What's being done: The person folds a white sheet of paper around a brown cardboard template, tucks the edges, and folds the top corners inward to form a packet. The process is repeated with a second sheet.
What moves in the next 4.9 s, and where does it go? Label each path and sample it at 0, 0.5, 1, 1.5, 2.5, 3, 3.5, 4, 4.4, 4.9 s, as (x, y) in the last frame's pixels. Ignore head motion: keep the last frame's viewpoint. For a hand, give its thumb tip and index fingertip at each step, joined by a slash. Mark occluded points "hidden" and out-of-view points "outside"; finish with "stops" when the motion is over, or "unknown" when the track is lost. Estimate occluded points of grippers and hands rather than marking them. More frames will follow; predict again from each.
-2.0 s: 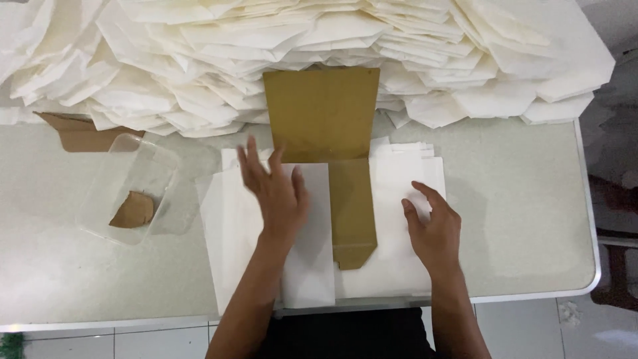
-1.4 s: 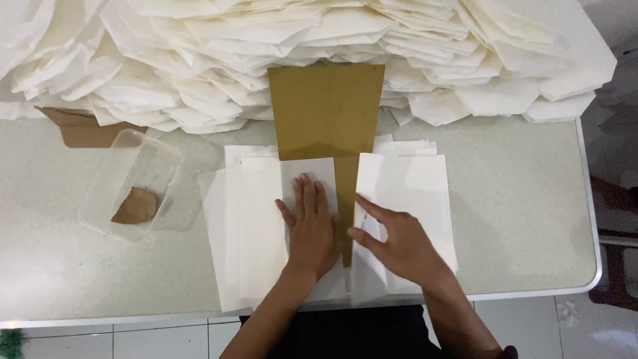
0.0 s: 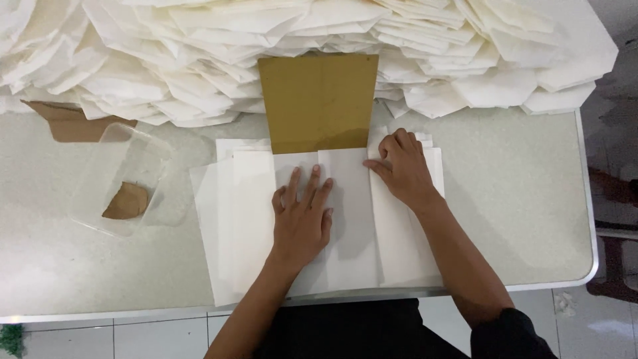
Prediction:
brown folding cardboard template: (319, 128) (319, 128) (319, 128) (319, 128) (319, 128) (319, 128) (319, 128) (321, 127) (321, 159) (322, 180)
white paper sheet: (328, 222) (324, 220) (325, 221) (326, 223) (329, 223) (328, 225) (327, 224) (328, 223) (329, 224) (331, 260)
left hand: (328, 209)/(331, 182) (327, 209)/(329, 183) (328, 210)/(329, 184) (303, 198)/(307, 171) (288, 244)/(259, 205) (294, 286)/(268, 226) (333, 249)/(317, 204) (334, 237)/(329, 203) (332, 236)/(329, 201) (326, 282)/(324, 277)
right hand: (368, 160)/(384, 159) (369, 230)/(390, 222) (365, 298)/(386, 259) (329, 188)/(322, 173) (328, 190)/(319, 172) (327, 191)/(317, 172) (327, 189)/(317, 175) (373, 123)/(383, 94) (377, 165)/(372, 159) (389, 206)/(366, 199)

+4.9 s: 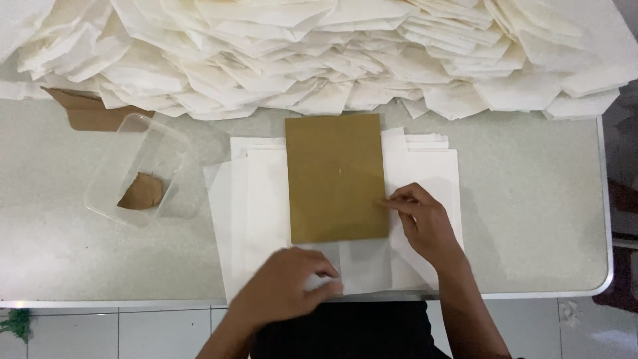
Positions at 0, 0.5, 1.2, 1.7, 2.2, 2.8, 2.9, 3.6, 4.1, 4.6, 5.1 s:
brown folding cardboard template: (337, 178) (336, 177) (329, 174) (317, 169) (347, 196) (343, 266) (344, 266) (346, 256) (345, 254) (334, 243) (328, 245)
white paper sheet: (344, 259) (343, 263) (352, 279) (346, 272) (471, 192) (348, 168) (346, 164) (347, 165) (344, 165) (327, 154) (327, 156)
left hand: (339, 281)/(335, 275) (308, 236)/(293, 201) (319, 217)/(311, 208) (303, 209)/(298, 209) (315, 246)/(298, 266) (292, 184)/(300, 198) (295, 190)/(297, 199) (302, 153)/(300, 154) (293, 147)/(284, 138) (292, 180)/(291, 168) (367, 235)/(365, 215)
right hand: (403, 207)/(380, 199) (377, 180)/(392, 155) (400, 172)/(391, 137) (390, 166)/(376, 146) (415, 143)/(403, 133) (284, 251)/(287, 240) (283, 253)/(287, 244) (278, 265)/(281, 263) (280, 267)/(284, 265) (385, 178)/(393, 164) (373, 173)/(369, 184)

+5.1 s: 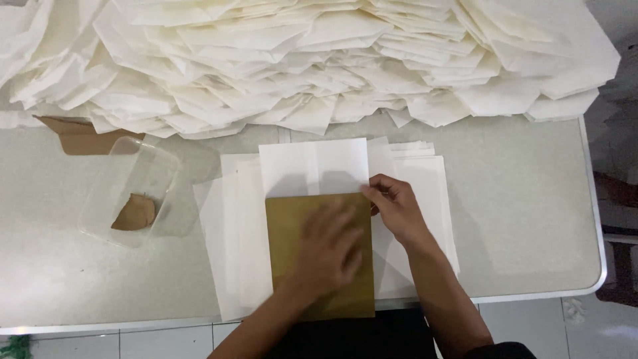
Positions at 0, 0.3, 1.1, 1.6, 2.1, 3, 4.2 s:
white paper sheet: (315, 170) (312, 171) (317, 174) (316, 175) (318, 180) (314, 189) (319, 193)
left hand: (358, 246)/(355, 226) (371, 267)/(367, 238) (300, 198)/(287, 184) (300, 198)/(288, 182) (297, 204)/(299, 192) (293, 212)/(308, 210) (304, 183)/(316, 160)
right hand: (361, 184)/(358, 195) (358, 169)/(355, 173) (346, 187)/(348, 170) (342, 185)/(342, 167) (347, 194)/(342, 188) (335, 206)/(316, 198) (327, 226)/(318, 226)

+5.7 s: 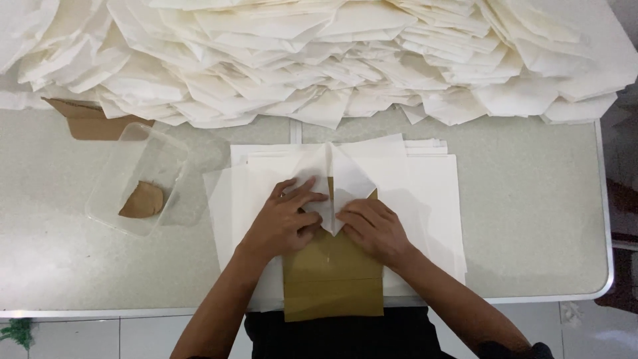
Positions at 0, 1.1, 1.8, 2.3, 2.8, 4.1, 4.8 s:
left hand: (318, 223)/(316, 224) (325, 170)/(331, 151) (328, 143)/(331, 138) (334, 164)/(332, 158) (340, 209)/(339, 183) (313, 168)/(319, 161) (321, 193)/(320, 195)
right hand: (342, 219)/(337, 215) (333, 239)/(329, 237) (332, 234)/(330, 232) (335, 235)/(334, 231) (355, 168)/(351, 159) (348, 172)/(342, 170) (340, 188)/(337, 189)

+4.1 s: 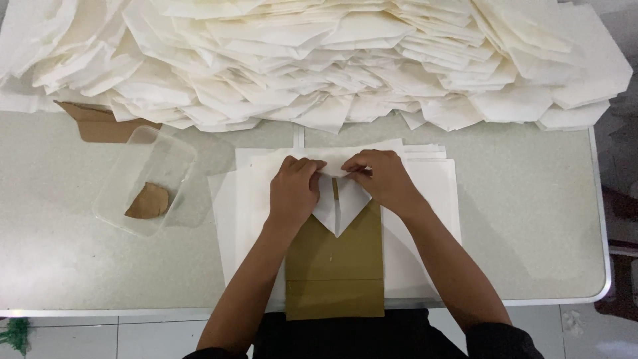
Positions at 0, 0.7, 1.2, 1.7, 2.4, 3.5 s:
left hand: (316, 171)/(321, 164) (323, 195)/(323, 197) (326, 200)/(334, 189) (328, 211)/(337, 193) (314, 211)/(333, 198) (325, 197)/(322, 198)
right hand: (350, 174)/(344, 173) (342, 190)/(339, 191) (343, 202)/(341, 196) (339, 189)/(333, 178) (357, 193)/(356, 174) (349, 196)/(354, 195)

